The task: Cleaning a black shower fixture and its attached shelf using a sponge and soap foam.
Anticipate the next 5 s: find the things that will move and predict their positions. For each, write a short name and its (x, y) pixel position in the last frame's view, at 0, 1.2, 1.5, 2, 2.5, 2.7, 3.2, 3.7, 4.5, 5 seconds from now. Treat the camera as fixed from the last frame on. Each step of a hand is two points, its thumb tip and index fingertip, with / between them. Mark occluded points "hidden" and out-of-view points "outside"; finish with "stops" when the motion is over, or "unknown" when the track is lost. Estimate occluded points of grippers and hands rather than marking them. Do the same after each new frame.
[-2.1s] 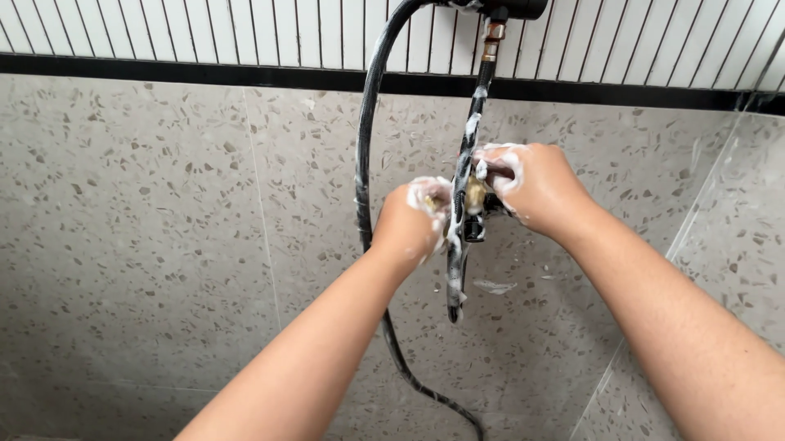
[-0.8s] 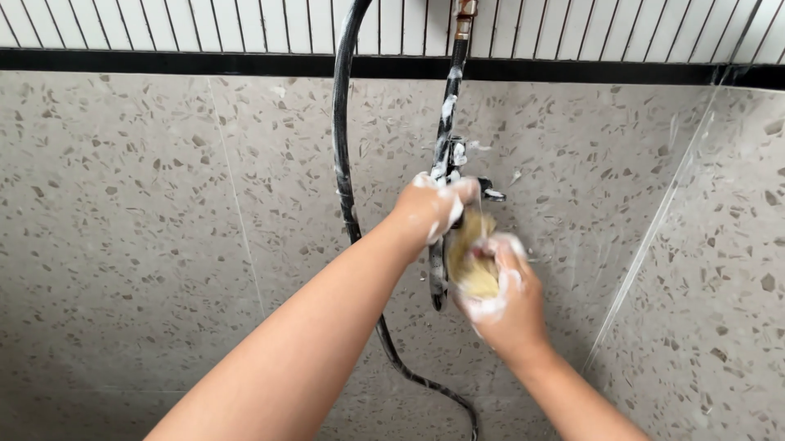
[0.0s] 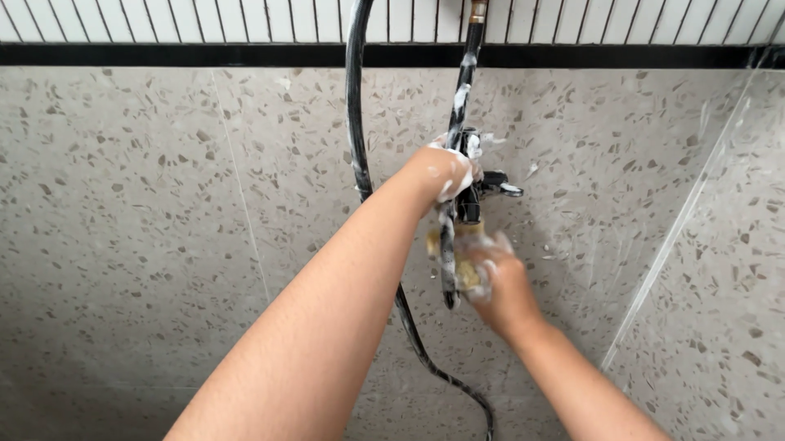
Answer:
yellow soapy sponge: (461, 255) (415, 276) (464, 249) (460, 99) (498, 54) (476, 13) (477, 45) outside outside outside
left hand: (473, 168)/(453, 140) (452, 162)/(427, 141) (476, 165)/(449, 144) (472, 130)/(446, 110) (452, 63)/(433, 33) (457, 66)/(451, 67) (472, 109)/(456, 81) outside outside outside
right hand: (464, 280)/(458, 251) (437, 263)/(432, 276) (478, 219)/(471, 239) (478, 102)/(460, 101) (517, 32)/(504, 31) outside (461, 23)/(465, 44) outside outside outside

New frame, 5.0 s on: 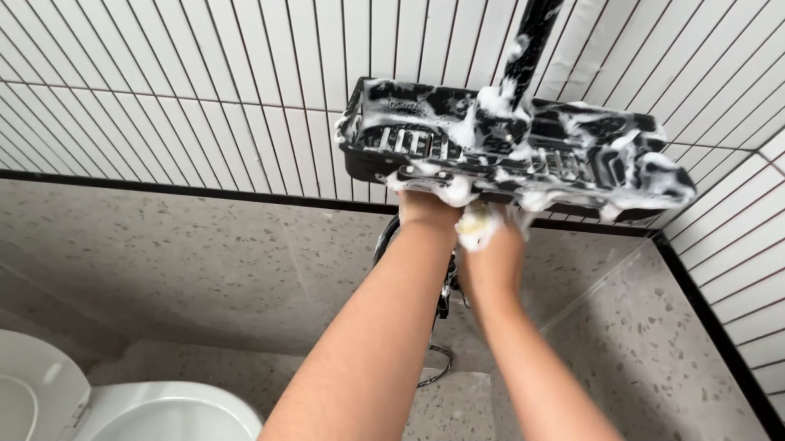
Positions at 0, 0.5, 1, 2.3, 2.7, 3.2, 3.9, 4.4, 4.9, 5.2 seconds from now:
yellow soapy sponge: (478, 225) (480, 215) (472, 188) (483, 178) (488, 200) (518, 241) (542, 258) (646, 132) (587, 102) (515, 101)
left hand: (459, 182)/(444, 150) (443, 203)/(442, 187) (448, 196)/(442, 181) (440, 209)/(433, 194) (459, 215)/(436, 173) (448, 210)/(445, 178) (568, 193)/(548, 187) (589, 175)/(578, 167) (538, 78)/(543, 37) (473, 95)/(450, 16)
right hand: (469, 222)/(476, 211) (462, 238)/(477, 201) (470, 213)/(457, 192) (480, 158)/(474, 156) (477, 194)/(481, 190) (514, 238)/(516, 234) (583, 217)/(565, 217) (627, 97)/(599, 116) (559, 127)/(556, 101) (525, 116)/(514, 106)

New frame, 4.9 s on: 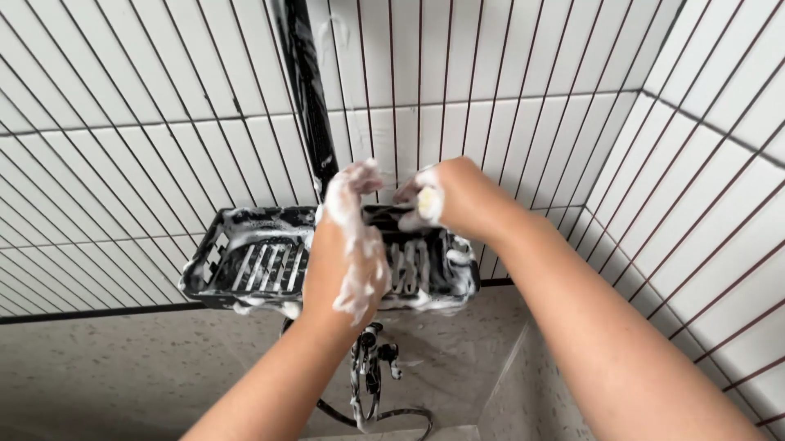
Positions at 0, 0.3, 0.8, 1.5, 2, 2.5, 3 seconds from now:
yellow soapy sponge: (427, 202) (378, 200) (377, 199) (396, 218) (409, 216) (398, 195) (332, 218)
left hand: (365, 207)/(365, 172) (318, 225)/(286, 168) (341, 240)/(323, 200) (346, 252)/(328, 200) (338, 254)/(330, 203) (324, 237)/(327, 212) (295, 255)/(304, 237)
right hand: (405, 227)/(406, 201) (387, 213)/(380, 202) (387, 221)/(381, 210) (404, 224)/(390, 213) (420, 229)/(405, 219) (404, 193)/(392, 180) (336, 220)/(327, 212)

